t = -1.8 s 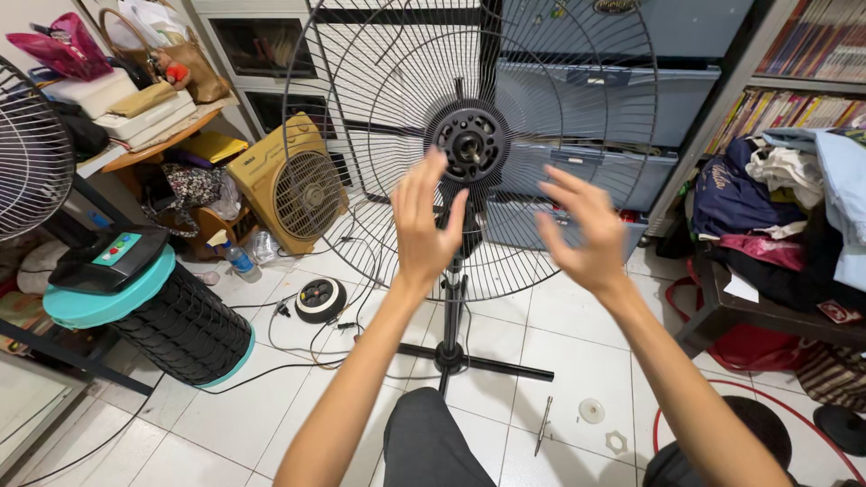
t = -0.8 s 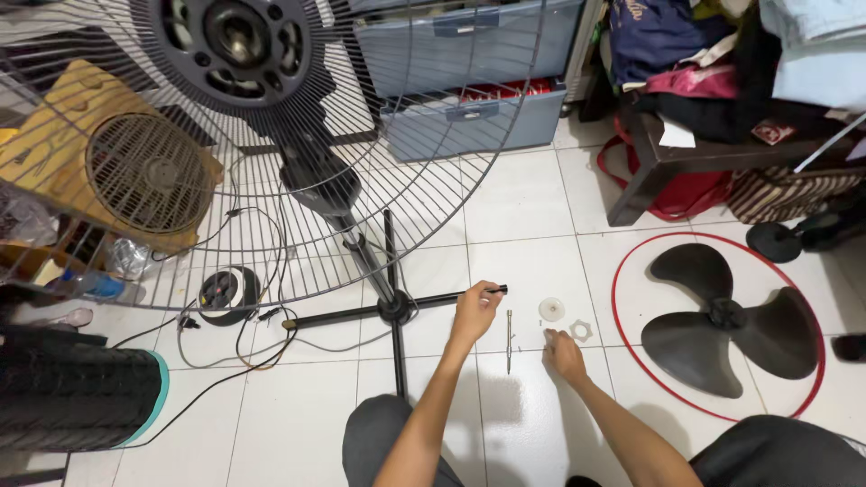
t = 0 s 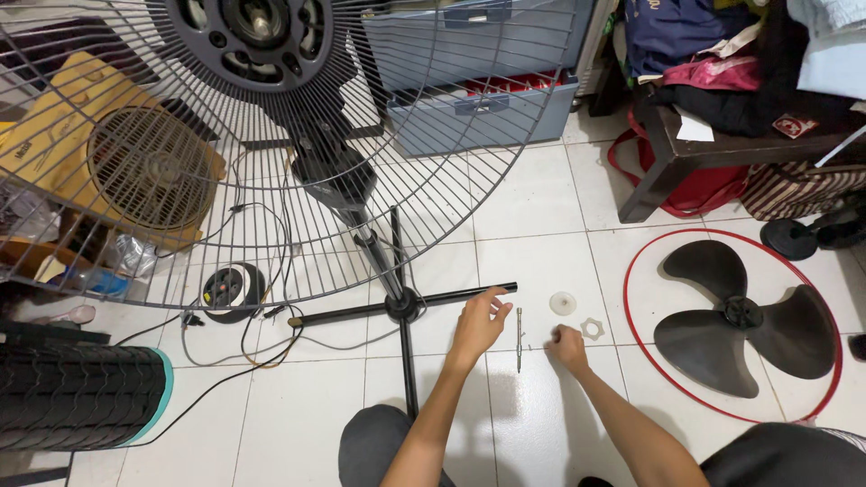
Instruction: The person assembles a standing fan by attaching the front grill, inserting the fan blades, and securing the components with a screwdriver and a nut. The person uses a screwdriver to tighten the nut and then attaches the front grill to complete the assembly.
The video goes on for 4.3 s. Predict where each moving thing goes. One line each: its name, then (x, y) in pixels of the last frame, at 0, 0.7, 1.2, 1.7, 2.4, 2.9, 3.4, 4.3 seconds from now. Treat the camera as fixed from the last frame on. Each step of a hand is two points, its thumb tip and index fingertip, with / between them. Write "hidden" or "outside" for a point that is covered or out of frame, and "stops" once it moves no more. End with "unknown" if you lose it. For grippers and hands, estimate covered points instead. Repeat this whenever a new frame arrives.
small silver screw: (552, 338) (572, 102) (254, 26) (250, 22) (249, 27) (264, 19) stops
left hand: (511, 307)/(505, 295) (426, 303)/(414, 307) (263, 134)/outside (274, 122)/outside (266, 146)/outside (266, 138)/outside (271, 138)/outside (273, 138)/outside
right hand: (550, 340)/(554, 335) (584, 107)/(592, 109) (267, 38)/(250, 9) (261, 33)/(240, 5) (261, 29)/(241, 11) (274, 29)/(257, 9) (278, 38)/(249, 13) (271, 31)/(241, 12)

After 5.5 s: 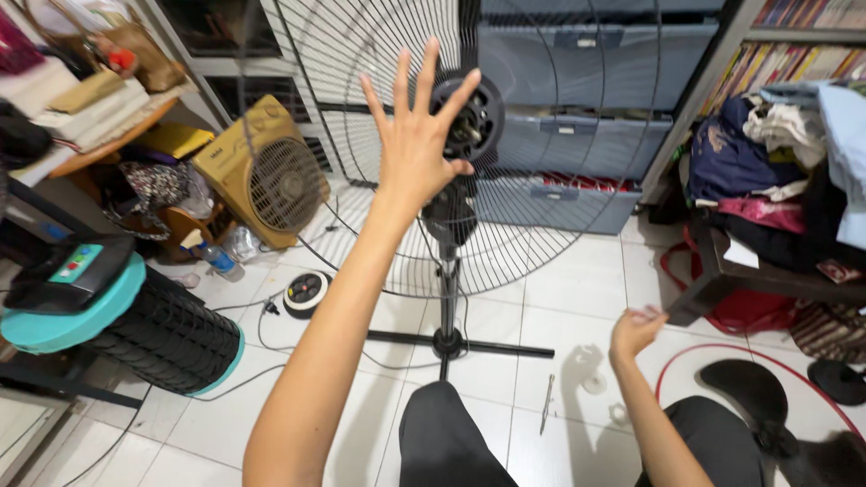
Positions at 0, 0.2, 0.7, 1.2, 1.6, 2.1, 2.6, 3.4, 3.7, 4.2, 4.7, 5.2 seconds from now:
small silver screw: hidden hidden hidden (559, 410) (563, 362) (556, 278) (458, 158) (444, 124) (445, 120) (454, 139) (426, 124) (398, 109)
left hand: (471, 174)/(481, 69) (475, 195)/(454, 94) (553, 337)/(554, 324) (545, 348)/(543, 338) (544, 351)/(540, 336) (561, 283)/(561, 272) (430, 155)/(440, 46) (415, 162)/(428, 61) (412, 164)/(428, 63) (416, 174)/(424, 66) (516, 319)/(518, 319) (532, 388)/(521, 372)
right hand: (632, 308)/(650, 304) (583, 358)/(597, 349) (561, 401)/(560, 391) (564, 410)/(561, 408) (566, 357)/(565, 355) (575, 290)/(578, 280) (465, 178)/(466, 171) (425, 145)/(422, 134) (424, 145)/(418, 130) (429, 170)/(426, 148) (671, 290)/(678, 287) (583, 390)/(578, 377)

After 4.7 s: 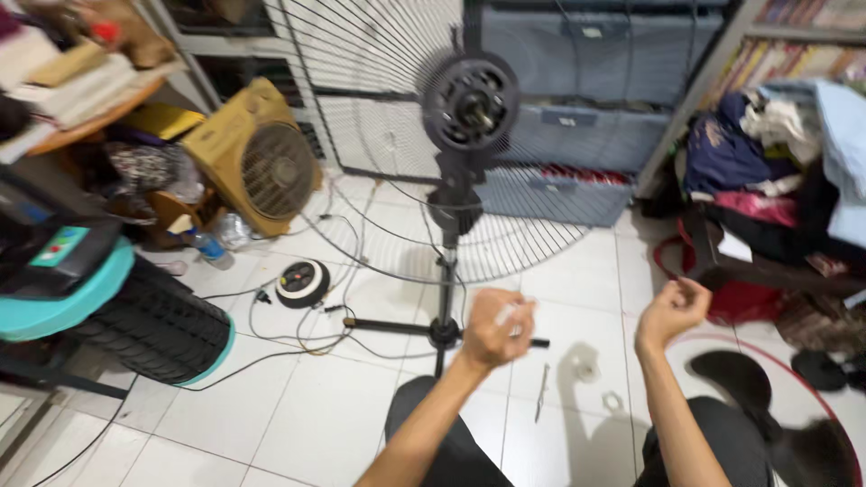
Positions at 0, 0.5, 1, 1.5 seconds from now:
small silver screw: (434, 119) (407, 103) stops
left hand: (527, 308)/(530, 308) (532, 383)/(521, 368) stops
right hand: (672, 284)/(679, 282) (582, 385)/(577, 372) (556, 392)/(549, 381) (558, 388)/(557, 385)

